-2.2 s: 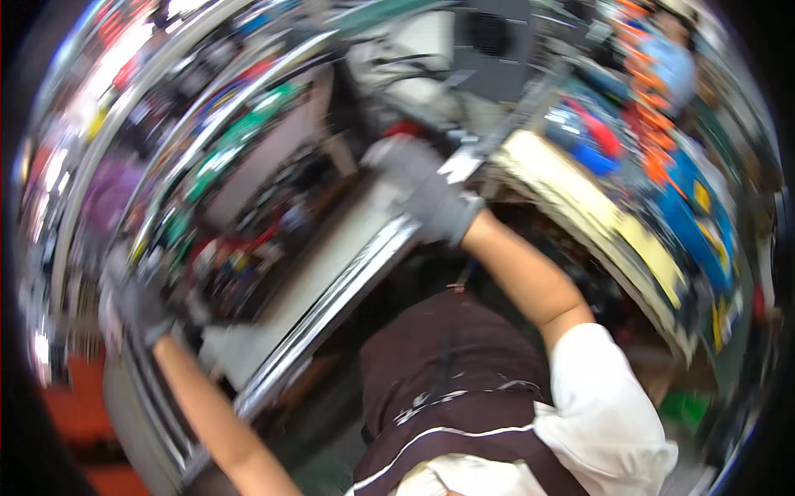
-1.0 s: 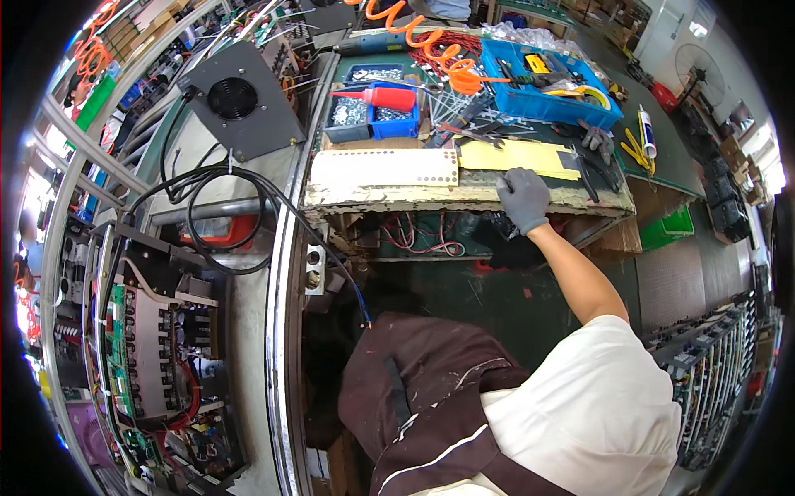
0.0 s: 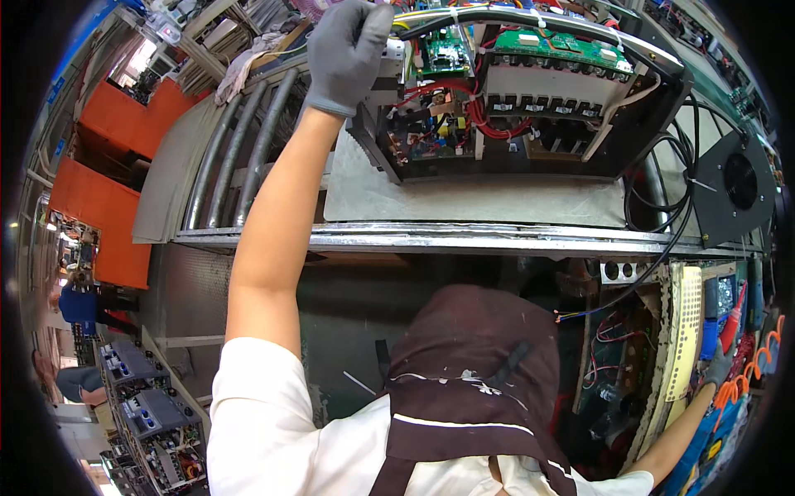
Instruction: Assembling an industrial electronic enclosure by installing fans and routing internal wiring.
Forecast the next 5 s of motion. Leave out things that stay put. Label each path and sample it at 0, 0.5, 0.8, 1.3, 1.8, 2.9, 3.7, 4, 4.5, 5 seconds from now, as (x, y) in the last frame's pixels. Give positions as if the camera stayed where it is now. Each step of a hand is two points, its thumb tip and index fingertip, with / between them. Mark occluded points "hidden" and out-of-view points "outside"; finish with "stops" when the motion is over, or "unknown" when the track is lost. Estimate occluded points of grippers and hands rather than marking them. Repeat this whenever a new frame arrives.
open electronic enclosure with fan and circuit boards: (515, 99) (498, 98) (480, 101) (461, 105) (464, 108) (438, 110) (438, 97) (451, 96) (506, 89) (513, 95)
red glue squeeze bottle: (732, 325) (722, 313) (592, 217) (498, 204) (482, 202) (520, 192) (551, 172) (536, 173) (624, 164) (617, 136)
left hand: (387, 11)/(376, 16) (385, 3)/(374, 20) (391, 7)/(380, 23) (390, 8)/(375, 29) (391, 8)/(375, 27) (387, 8)/(373, 24) (387, 8)/(375, 22) (395, 8)/(379, 20) (387, 118)/(330, 73) (373, 122)/(345, 72)
right hand: (722, 338)/(733, 333) (727, 326)/(721, 297) (612, 227)/(607, 206) (483, 216)/(503, 189) (478, 214)/(482, 189) (512, 199)/(532, 182) (554, 179)/(557, 162) (549, 175)/(545, 159) (648, 173)/(612, 144) (647, 148)/(610, 117)

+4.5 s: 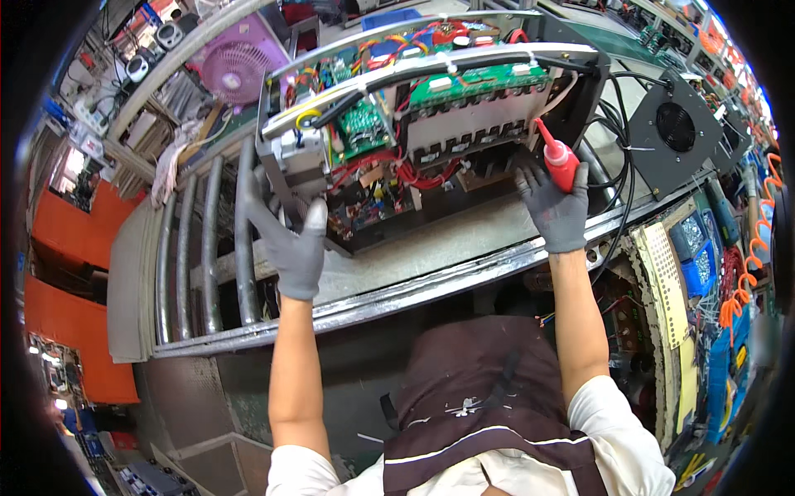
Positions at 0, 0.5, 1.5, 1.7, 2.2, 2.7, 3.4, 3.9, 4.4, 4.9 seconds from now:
open electronic enclosure with fan and circuit boards: (429, 136) (437, 139) (393, 108) (403, 101) (391, 101) (386, 100) (391, 108) (390, 103) (403, 112) (403, 126)
red glue squeeze bottle: (559, 162) (547, 140) (535, 51) (539, 57) (527, 86) (446, 99) (438, 105) (497, 108) (569, 135) (590, 171)
left hand: (322, 202)/(255, 170) (309, 206)/(269, 161) (263, 102)/(258, 100) (266, 97)/(263, 100) (257, 99)/(259, 103) (263, 92)/(263, 96) (250, 93)/(245, 100) (246, 98)/(246, 89) (253, 103)/(243, 100) (258, 147)/(243, 135)
right hand: (584, 164)/(543, 148) (578, 141)/(535, 124) (558, 48)/(509, 59) (560, 57)/(514, 68) (558, 74)/(532, 76) (448, 99)/(460, 83) (439, 110)/(456, 89) (508, 107)/(514, 101) (600, 120)/(576, 120) (614, 156)/(589, 155)

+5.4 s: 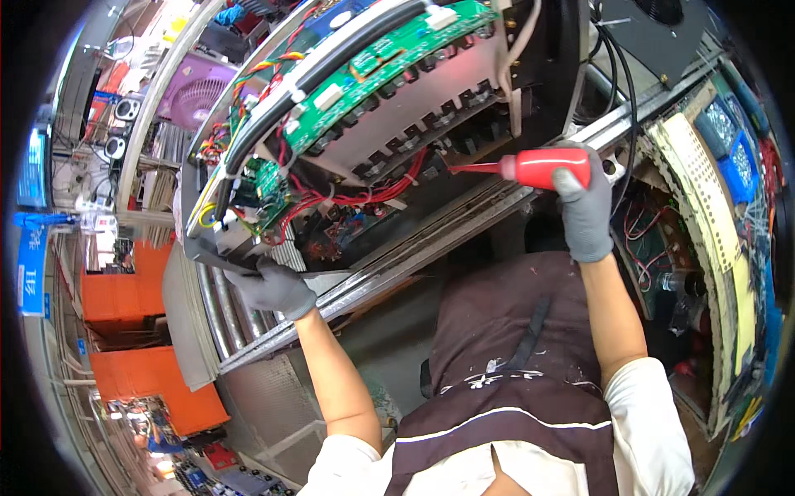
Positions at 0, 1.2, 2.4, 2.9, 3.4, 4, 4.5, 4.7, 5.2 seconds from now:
open electronic enclosure with fan and circuit boards: (379, 130) (377, 134) (376, 134) (377, 129) (370, 127) (308, 156) (289, 185) (265, 223) (249, 261)
red glue squeeze bottle: (544, 167) (484, 141) (482, 142) (481, 141) (554, 162) (504, 179) (297, 337) (221, 357) (135, 272)
left hand: (258, 260)/(225, 249) (264, 262)/(226, 254) (265, 262)/(226, 255) (262, 259)/(225, 254) (200, 274)/(181, 239) (176, 226)/(207, 177) (245, 190)/(208, 177) (202, 203)/(205, 183) (158, 228)/(171, 201)
right hand: (558, 167)/(561, 149) (469, 146)/(485, 115) (465, 151)/(483, 117) (468, 149)/(482, 115) (572, 147)/(561, 135) (535, 190)/(512, 131) (322, 383)/(263, 297) (248, 375)/(126, 345) (147, 270)/(111, 260)

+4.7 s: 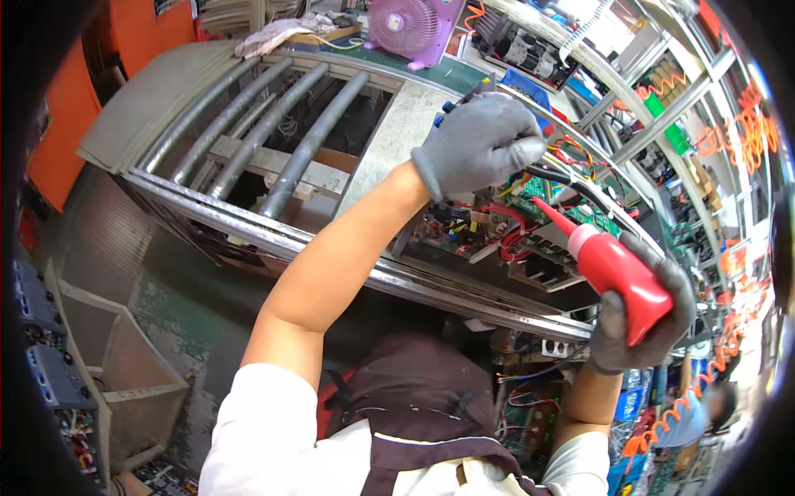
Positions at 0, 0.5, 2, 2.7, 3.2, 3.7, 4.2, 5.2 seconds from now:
open electronic enclosure with fan and circuit boards: (540, 211) (500, 204) (490, 205) (502, 204) (523, 207) (546, 224) (558, 230) (561, 228)
red glue squeeze bottle: (616, 278) (476, 102) (467, 110) (522, 250) (567, 270) (601, 288) (549, 301) (549, 300)
left hand: (534, 148)/(530, 136) (501, 92)/(524, 108) (486, 79)/(515, 104) (488, 85)/(517, 107) (483, 88)/(512, 109) (524, 143)/(523, 131) (503, 133)/(509, 121) (514, 146)/(518, 125)
right hand: (599, 295)/(672, 259) (526, 113)/(533, 57) (535, 134)/(511, 66) (564, 269)/(568, 245) (575, 294)/(607, 267) (623, 290)/(604, 275) (562, 299)/(545, 291) (565, 309)/(545, 291)

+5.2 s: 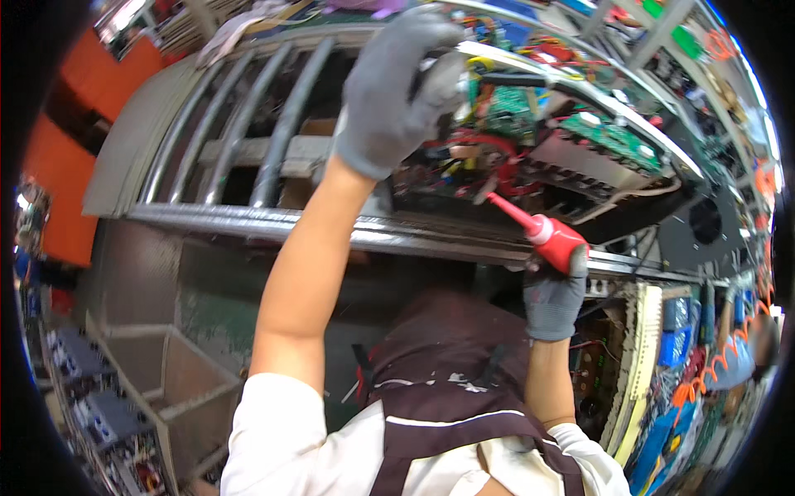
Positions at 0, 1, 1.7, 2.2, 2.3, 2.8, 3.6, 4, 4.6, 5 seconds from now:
open electronic enclosure with fan and circuit boards: (547, 149) (496, 116) (550, 133) (546, 134) (543, 132) (518, 128) (337, 94) (302, 89) (265, 77) (265, 77)
red glue squeeze bottle: (558, 243) (633, 366) (619, 348) (682, 329) (683, 326) (676, 331) (679, 339) stops
open electronic enclosure with fan and circuit boards: (703, 227) (703, 227) (703, 227) (703, 227) (703, 227) (703, 227) (673, 200) (675, 194) (696, 160) (697, 133)
left hand: (450, 60)/(451, 34) outside (661, 217)/(682, 179) (643, 199)/(692, 178) (641, 198)/(691, 175) (616, 185)/(670, 158) (285, 137)/(320, 81) (259, 102)/(257, 87) outside outside
right hand: (586, 249)/(561, 228) (659, 380)/(654, 351) (648, 378)/(643, 356) (688, 343)/(693, 336) (687, 337)/(696, 335) (676, 338)/(694, 334) (694, 217)/(696, 225) (694, 211)/(718, 213) (662, 207)/(674, 169) (652, 199)/(657, 156)

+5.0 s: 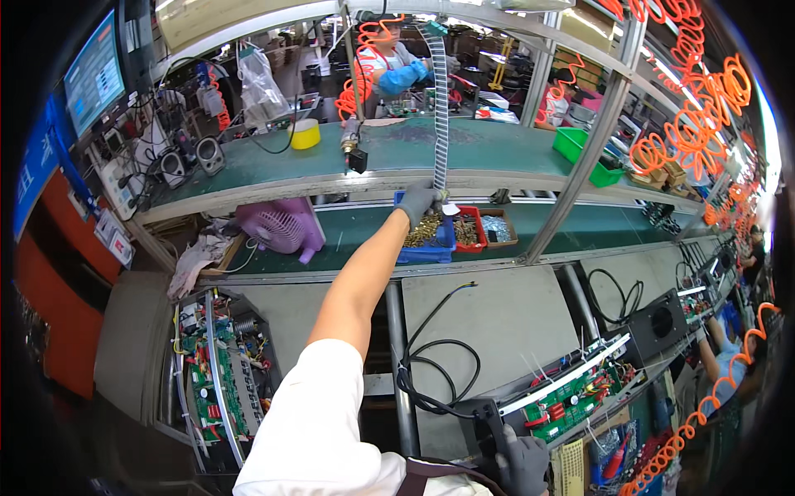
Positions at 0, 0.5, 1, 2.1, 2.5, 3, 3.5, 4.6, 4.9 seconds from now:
open electronic enclosure with fan and circuit boards: (553, 403) (514, 437) stops
long white strip of barcode labels: (441, 124) (467, 134) (439, 160) (435, 153) (422, 165) (409, 156) (419, 159) (446, 185) (411, 141)
small white barcode sticker: hidden hidden hidden hidden hidden hidden hidden (397, 263) (194, 416)
left hand: (430, 199)/(435, 192) (469, 218)/(464, 218) (452, 217)/(454, 222) (442, 225)/(446, 233) (443, 226)/(450, 229) (437, 233)/(443, 243) (421, 232)/(427, 243) (391, 268)/(391, 262) (203, 419)/(198, 395)
right hand: (498, 459)/(507, 428) (502, 454)/(514, 421) (473, 232)/(465, 227) (474, 207)/(462, 215) (454, 257)/(455, 240) (443, 274)/(445, 243) (438, 278)/(441, 244) (464, 300)/(461, 292) (493, 377)/(490, 370)

